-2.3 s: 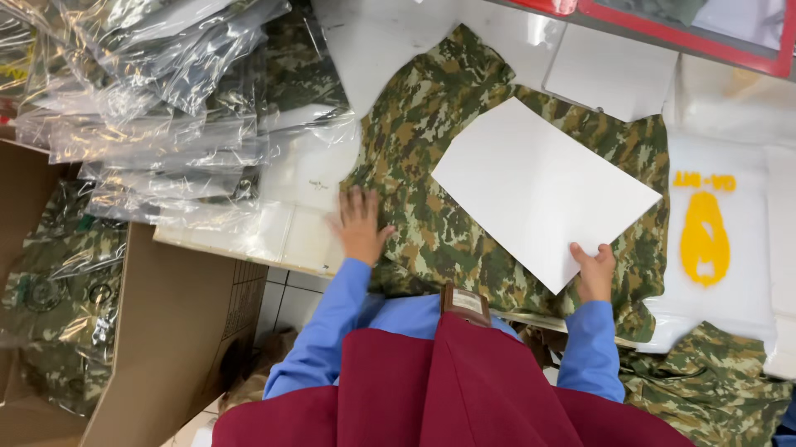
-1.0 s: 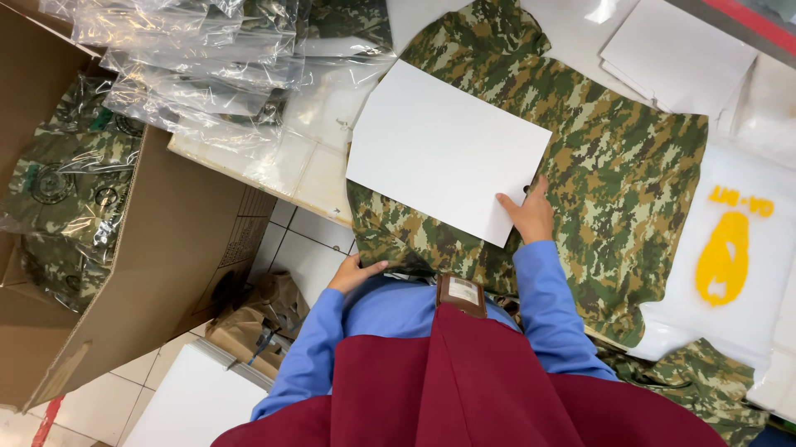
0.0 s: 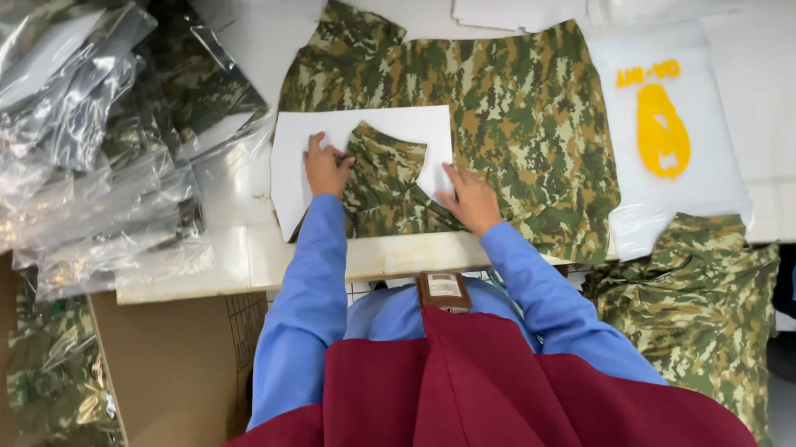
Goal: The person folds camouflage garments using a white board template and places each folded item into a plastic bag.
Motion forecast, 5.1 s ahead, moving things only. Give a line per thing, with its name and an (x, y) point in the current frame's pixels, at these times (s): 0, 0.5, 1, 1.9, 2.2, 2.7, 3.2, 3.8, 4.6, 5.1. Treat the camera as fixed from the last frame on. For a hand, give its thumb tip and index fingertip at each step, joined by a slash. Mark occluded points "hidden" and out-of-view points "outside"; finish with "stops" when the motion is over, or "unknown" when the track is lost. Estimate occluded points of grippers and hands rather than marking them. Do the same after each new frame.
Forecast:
camouflage shirt: (466, 143) (460, 133) (456, 129) (458, 138) (458, 175) (472, 155) (473, 156) (463, 145) (464, 157) (445, 167)
left hand: (359, 159)/(344, 158) (343, 150)/(334, 151) (343, 149)/(336, 155) (302, 68)/(301, 71) (322, 204)/(316, 201) (335, 175)/(333, 172) (339, 185)/(330, 190) (338, 180)/(330, 181) (337, 172)/(326, 178) (333, 173)/(327, 178)
right hand: (438, 199)/(442, 169) (600, 201)/(598, 195) (593, 144)/(614, 153) (583, 64)/(584, 47) (618, 149)/(603, 128) (600, 149)/(630, 114) (380, 114)/(401, 74) (335, 195)/(321, 164) (356, 209)/(347, 196) unknown

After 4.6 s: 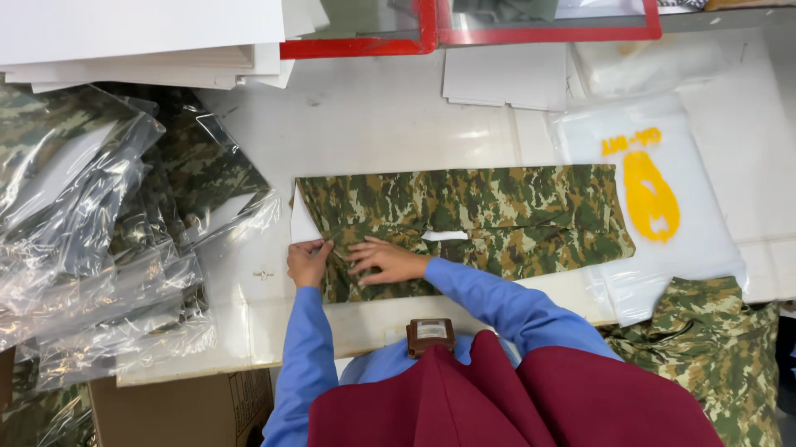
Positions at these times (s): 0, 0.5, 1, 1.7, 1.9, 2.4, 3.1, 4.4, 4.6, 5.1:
camouflage shirt: (460, 226) (443, 230) (448, 218) (461, 224) (461, 226) (446, 230) (463, 225) (445, 234) (449, 234) (437, 230)
left hand: (336, 244)/(326, 248) (333, 245)/(326, 248) (331, 242)/(325, 244) (328, 252)/(322, 255) (328, 253)/(322, 255) (323, 255)/(320, 259) (326, 254)/(321, 258) (319, 257)/(315, 259) (314, 256)/(309, 261) (307, 250)/(298, 249)

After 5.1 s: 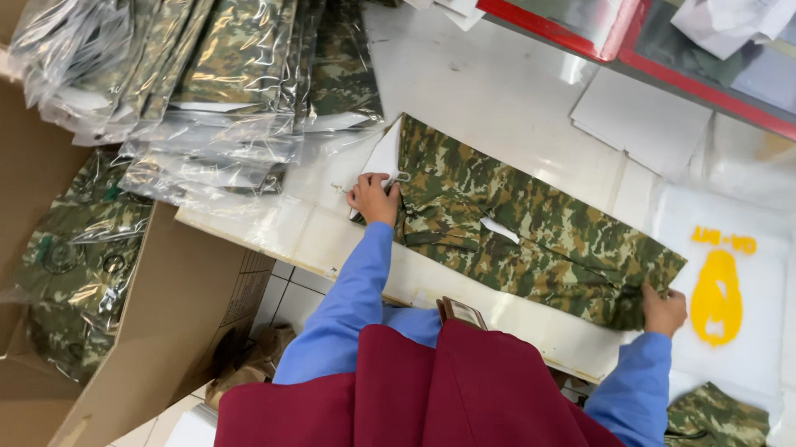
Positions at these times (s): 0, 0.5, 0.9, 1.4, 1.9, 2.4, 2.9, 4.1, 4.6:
camouflage shirt: (520, 223) (457, 192) (487, 175) (502, 182) (498, 194) stops
white board: (383, 155) (378, 154) (423, 229) (475, 265) stops
clear plastic bag with yellow logo: (719, 293) (719, 293) (719, 293) (719, 293) (742, 287) (752, 284) (530, 156) (519, 174) (477, 192)
left hand: (396, 186)/(389, 182) (358, 176)/(369, 189) (433, 285)/(433, 272) (431, 229)/(418, 219) (406, 250)/(394, 224) (433, 236)/(425, 211) (474, 218)/(472, 215) (454, 243)/(444, 214) (415, 270)/(416, 263)
right hand: (641, 273)/(667, 285) (397, 256)/(385, 216) (531, 230)/(523, 221) (510, 257)/(521, 260) (662, 316)/(673, 318) outside (482, 203)/(476, 189) (472, 221)/(478, 223) (528, 270)/(530, 267)

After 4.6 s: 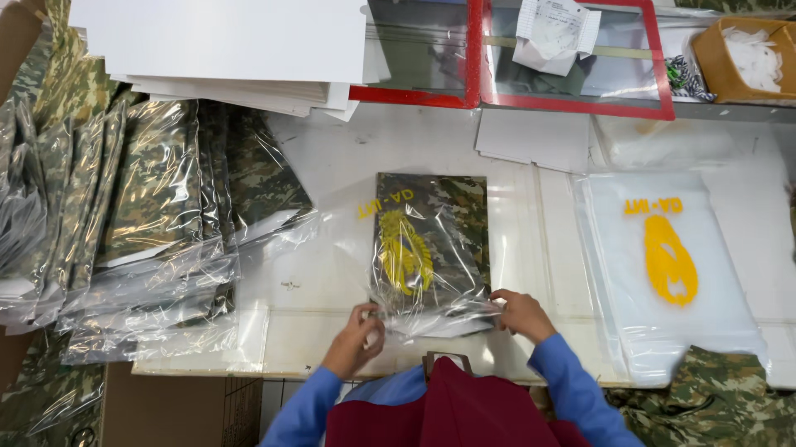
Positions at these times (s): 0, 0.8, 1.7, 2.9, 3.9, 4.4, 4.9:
camouflage shirt: (432, 248) (432, 248) (432, 248) (433, 267) (442, 268) (420, 268) (412, 273)
white board: (435, 327) (435, 327) (435, 327) (409, 347) (411, 349) (408, 353) (411, 356)
clear plastic bag with yellow logo: (410, 255) (413, 126) (426, 128) (419, 140) (416, 145) (401, 147) (401, 153)
left hand: (383, 343)/(381, 336) (370, 181)/(363, 167) (390, 163)/(393, 146) (383, 220)/(395, 193) (444, 233)/(453, 213) (473, 198)/(481, 188) (356, 210)/(335, 204)
right hand: (487, 306)/(491, 300) (469, 179)/(474, 160) (473, 181)/(486, 165) (479, 200)/(485, 189) (496, 228)/(508, 217) (462, 221)/(478, 206) (472, 201)/(489, 192)

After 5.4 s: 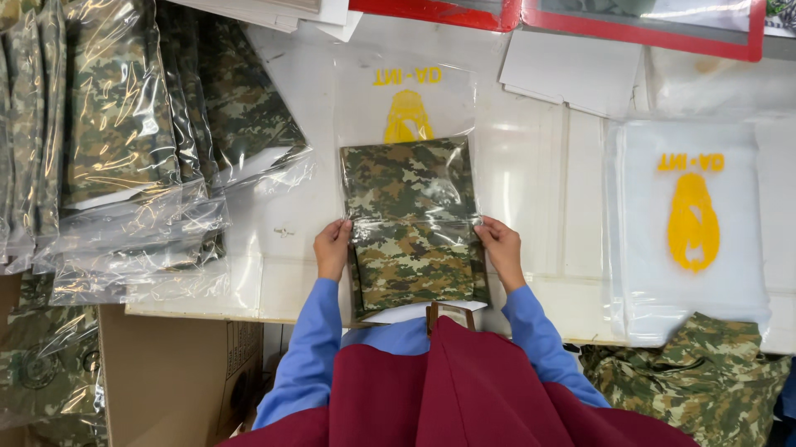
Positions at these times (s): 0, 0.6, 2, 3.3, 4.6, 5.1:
camouflage shirt: (412, 226) (404, 222) (36, 173) hidden hidden (51, 118)
white board: (410, 313) (413, 310) (101, 253) hidden hidden (71, 171)
clear plastic bag with yellow logo: (408, 134) (403, 220) (40, 191) hidden hidden (51, 142)
camouflage shirt: hidden (691, 385) hidden outside outside (490, 367)
left hand: (351, 223)/(345, 222) (365, 323)/(362, 317) (37, 294)/(39, 295) (381, 361)/(352, 329) outside (235, 318)/(236, 331)
right hand: (476, 234)/(480, 224) (493, 306)/(491, 298) (183, 225)/(192, 188) (633, 369)/(676, 390) outside (684, 363)/(691, 328)

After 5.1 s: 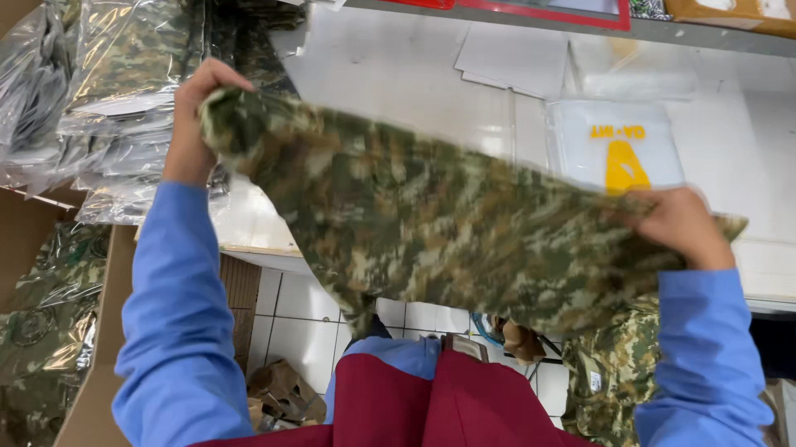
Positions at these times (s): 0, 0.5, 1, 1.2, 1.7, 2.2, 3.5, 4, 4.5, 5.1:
camouflage shirt: (448, 223) (441, 57) (431, 102) (427, 106) (398, 122) (405, 139) (450, 136) (450, 136) (450, 136) (459, 139)
white board: hidden hidden hidden hidden outside outside (363, 144) (364, 138) (356, 130) (361, 130)
left hand: (249, 98)/(249, 100) (217, 20)/(209, 19) (341, 191)/(314, 161) (330, 184)/(296, 178) (311, 239)/(322, 247) (376, 238)/(369, 216) (289, 166)/(286, 170) (290, 167)/(285, 172) (279, 206)/(245, 208) (342, 191)/(342, 212)
right hand: (611, 223)/(614, 198) (680, 74)/(681, 65) (498, 187)/(520, 160) (488, 202)/(515, 180) outside (394, 35)/(391, 19) (434, 191)/(443, 185) (437, 192)/(445, 197) (417, 182)/(427, 163) (405, 204)/(413, 180)

